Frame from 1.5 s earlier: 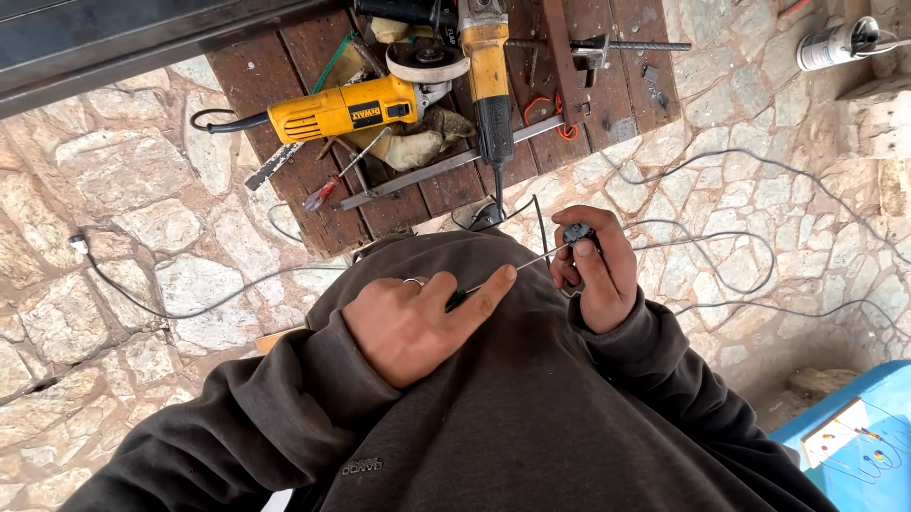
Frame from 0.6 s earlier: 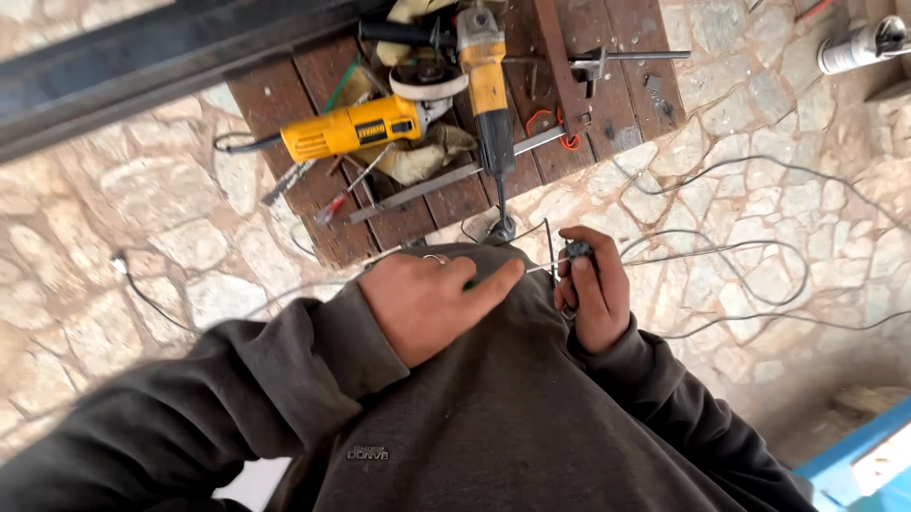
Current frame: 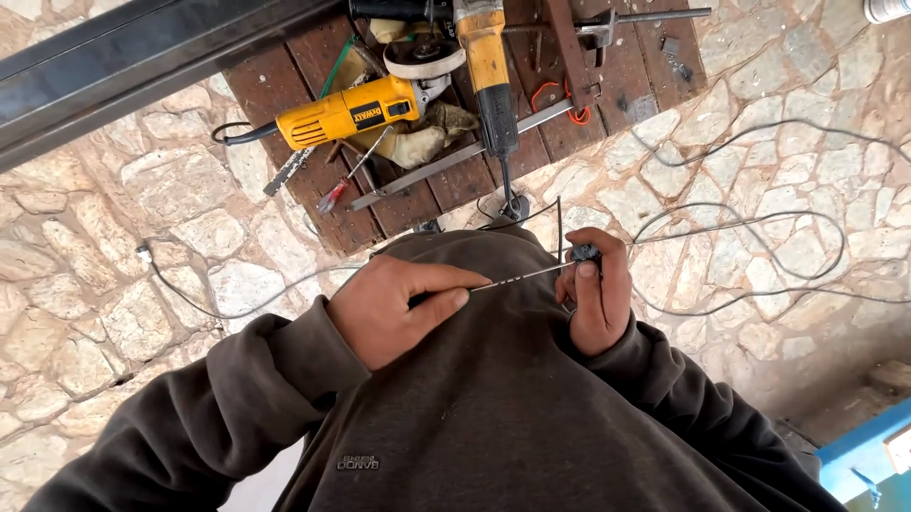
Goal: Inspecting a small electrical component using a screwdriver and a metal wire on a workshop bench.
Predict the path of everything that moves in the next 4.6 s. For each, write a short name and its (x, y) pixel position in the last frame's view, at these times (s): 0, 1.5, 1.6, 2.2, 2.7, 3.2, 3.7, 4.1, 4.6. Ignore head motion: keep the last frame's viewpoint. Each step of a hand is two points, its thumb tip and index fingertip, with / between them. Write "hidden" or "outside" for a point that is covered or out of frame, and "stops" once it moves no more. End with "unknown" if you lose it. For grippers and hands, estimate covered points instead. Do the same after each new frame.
green-handled screwdriver: (477, 289) (521, 333) (539, 331) (501, 306) (490, 296) (526, 270) (527, 272) (481, 237) (515, 238)
small gray electrical plug on black cord: (584, 253) (687, 312) (704, 308) (663, 270) (635, 249) (643, 236) (642, 228) (624, 224) (581, 273)
left hand: (464, 296)/(484, 283) (426, 354)/(508, 306) (435, 342)/(523, 302) (460, 313)/(501, 304) (462, 302)/(492, 294) (474, 302)/(514, 264) (467, 291)/(543, 258) (426, 261)/(472, 222) (498, 255)/(515, 231)
right hand: (591, 258)/(576, 233) (684, 339)/(701, 287) (692, 331)/(709, 281) (673, 308)/(705, 217) (648, 259)/(643, 198) (656, 245)/(632, 215) (655, 234)/(637, 207) (635, 236)/(640, 205) (550, 296)/(553, 260)

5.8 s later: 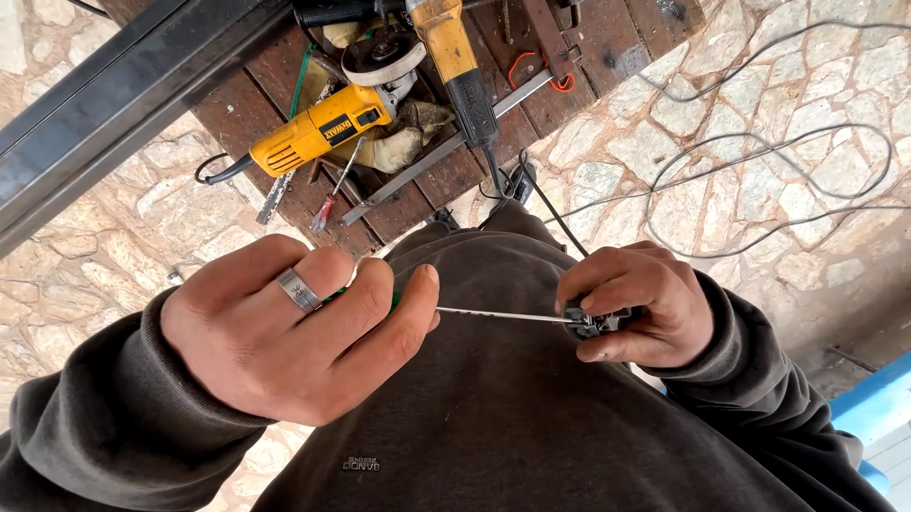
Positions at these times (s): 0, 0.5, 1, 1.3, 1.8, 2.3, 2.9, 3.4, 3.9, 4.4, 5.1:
green-handled screwdriver: (438, 309) (448, 320) (440, 306) (432, 299) (435, 297) (441, 297) (449, 292) (453, 289) (487, 239) (478, 213) (500, 222)
small gray electrical plug on black cord: (591, 320) (581, 323) (576, 320) (567, 314) (568, 309) (565, 308) (567, 310) (569, 308) (572, 289) (546, 233) (542, 231)
left hand: (388, 293)/(416, 279) (386, 296)/(414, 275) (398, 298)/(397, 299) (407, 296)/(387, 294) (410, 291)/(396, 278) (415, 303)/(415, 291) (421, 286)/(418, 273) (418, 295)/(426, 281) (475, 288)/(484, 241) (519, 237)/(553, 217) (518, 228)/(551, 220)
right hand: (589, 359)/(596, 304) (572, 361)/(586, 307) (561, 361)/(577, 310) (553, 356)/(569, 308) (548, 347)/(567, 300) (544, 345)/(565, 298) (545, 348)/(568, 300) (548, 349)/(573, 297) (545, 326)/(580, 277) (543, 246)/(582, 224) (569, 252)/(573, 235)

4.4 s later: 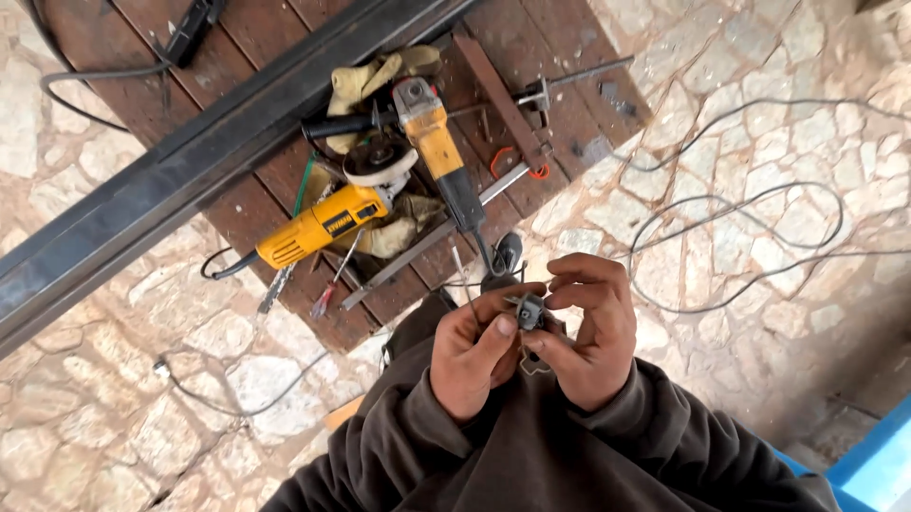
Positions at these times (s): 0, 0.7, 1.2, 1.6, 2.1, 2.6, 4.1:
green-handled screwdriver: (468, 296) (488, 305) (503, 327) (469, 306) (481, 306) (447, 296) (470, 324)
small gray electrical plug on black cord: (530, 313) (526, 311) (531, 344) (514, 300) (530, 294) (500, 295) (497, 308)
left hand: (507, 317)/(535, 296) (505, 312)/(534, 301) (518, 330)/(541, 341) (498, 309)/(513, 285) (520, 311)/(518, 275) (480, 300)/(496, 277) (488, 320)/(494, 282)
right hand: (528, 326)/(560, 307) (552, 329)/(554, 315) (573, 368)/(548, 360) (538, 327)/(556, 313) (539, 327)/(541, 309) (518, 313)/(535, 286) (509, 318)/(523, 307)

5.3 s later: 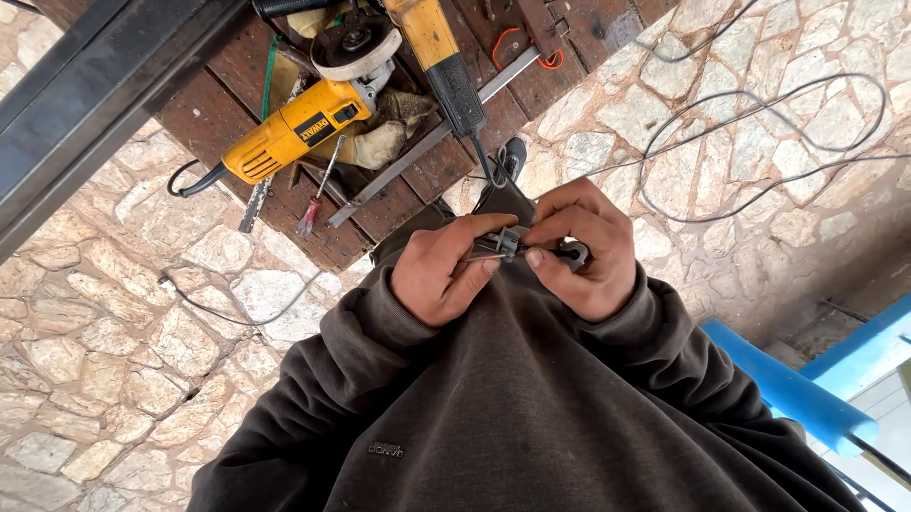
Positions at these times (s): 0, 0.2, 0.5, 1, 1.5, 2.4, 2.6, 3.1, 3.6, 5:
green-handled screwdriver: (473, 257) (474, 268) (474, 272) (473, 277) (482, 309) (480, 298) (480, 300) (473, 299) (485, 294) (457, 258)
small gray electrical plug on black cord: (510, 243) (513, 254) (520, 265) (517, 272) (515, 282) (510, 258) (511, 255) (514, 254) (520, 244) (508, 251)
left hand: (496, 261)/(503, 219) (498, 269)/(509, 226) (503, 284)/(520, 238) (498, 294)/(519, 253) (488, 295)/(514, 258) (471, 264)/(501, 230) (468, 262)/(500, 229) (470, 265)/(504, 231) (483, 263)/(514, 219) (497, 267)/(495, 241)
right hand: (534, 248)/(535, 239) (541, 258)/(538, 243) (540, 265)/(519, 229) (536, 273)/(513, 264) (532, 298)/(510, 270) (519, 273)/(505, 243) (524, 270)/(506, 237) (527, 273)/(509, 240) (528, 258)/(515, 220) (514, 271)/(513, 243)

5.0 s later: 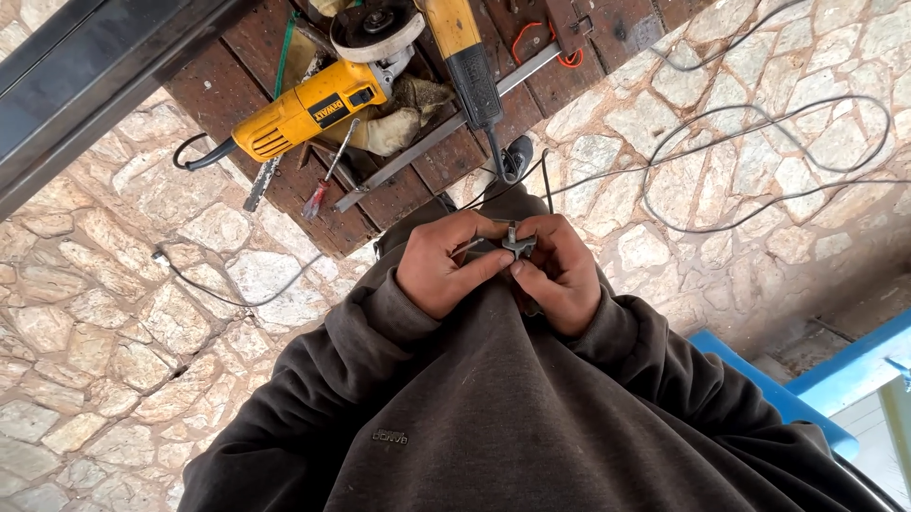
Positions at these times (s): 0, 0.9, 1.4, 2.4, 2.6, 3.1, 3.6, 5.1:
green-handled screwdriver: (464, 249) (471, 229) (481, 225) (449, 198) (438, 195) (417, 173) (407, 154) (416, 162)
small gray electrical plug on black cord: (517, 245) (528, 237) (522, 245) (499, 217) (490, 212) (460, 185) (447, 160) (458, 173)
left hand: (505, 260)/(504, 234) (509, 260)/(508, 208) (517, 258)/(513, 232) (487, 221)/(492, 209) (472, 213)/(481, 204) (438, 180)/(450, 195) (438, 164)/(449, 158) (442, 169)/(445, 185)
right hand: (520, 265)/(521, 237) (533, 257)/(532, 231) (524, 261)/(526, 234) (530, 227)/(516, 225) (516, 227)/(508, 229) (521, 193)/(513, 194) (517, 122)/(523, 89) (470, 185)/(473, 215)

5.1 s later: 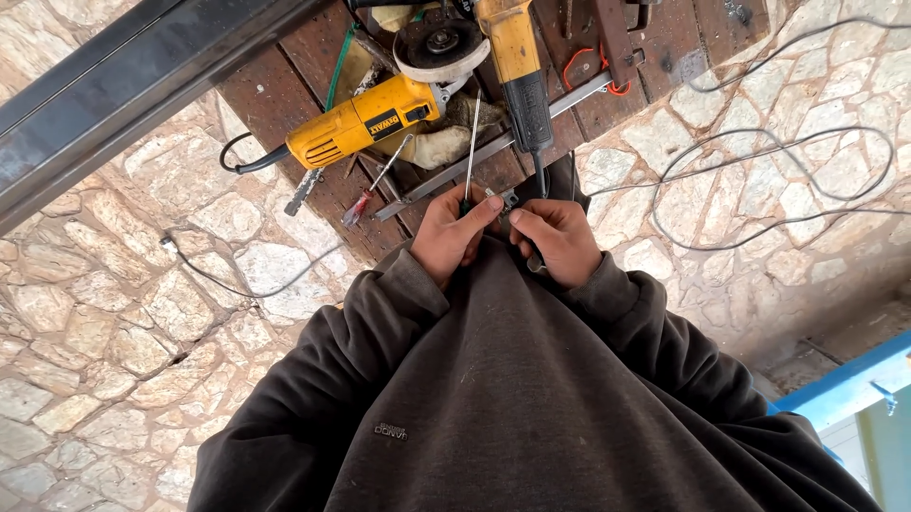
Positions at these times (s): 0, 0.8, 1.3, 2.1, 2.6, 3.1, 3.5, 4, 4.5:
green-handled screwdriver: (467, 189) (469, 188) (472, 196) (497, 207) (513, 214) (514, 221) (520, 224) (503, 224) (505, 229)
small gray electrical plug on black cord: (507, 202) (508, 201) (509, 212) (530, 224) (542, 226) (541, 237) (542, 242) (537, 252) (541, 257)
left hand: (494, 200)/(492, 213) (501, 209)/(499, 205) (502, 222)/(496, 218) (523, 236)/(516, 228) (540, 241)/(525, 226) (540, 250)/(546, 207) (537, 253)/(546, 222) (530, 270)/(523, 238) (531, 278)/(531, 243)
right hand: (517, 215)/(517, 243) (526, 212)/(516, 235) (525, 229)/(510, 242) (536, 245)/(529, 260) (547, 243)/(548, 262) (554, 250)/(544, 266) (555, 251)/(548, 267) (557, 260)/(559, 252) (562, 267)/(568, 260)

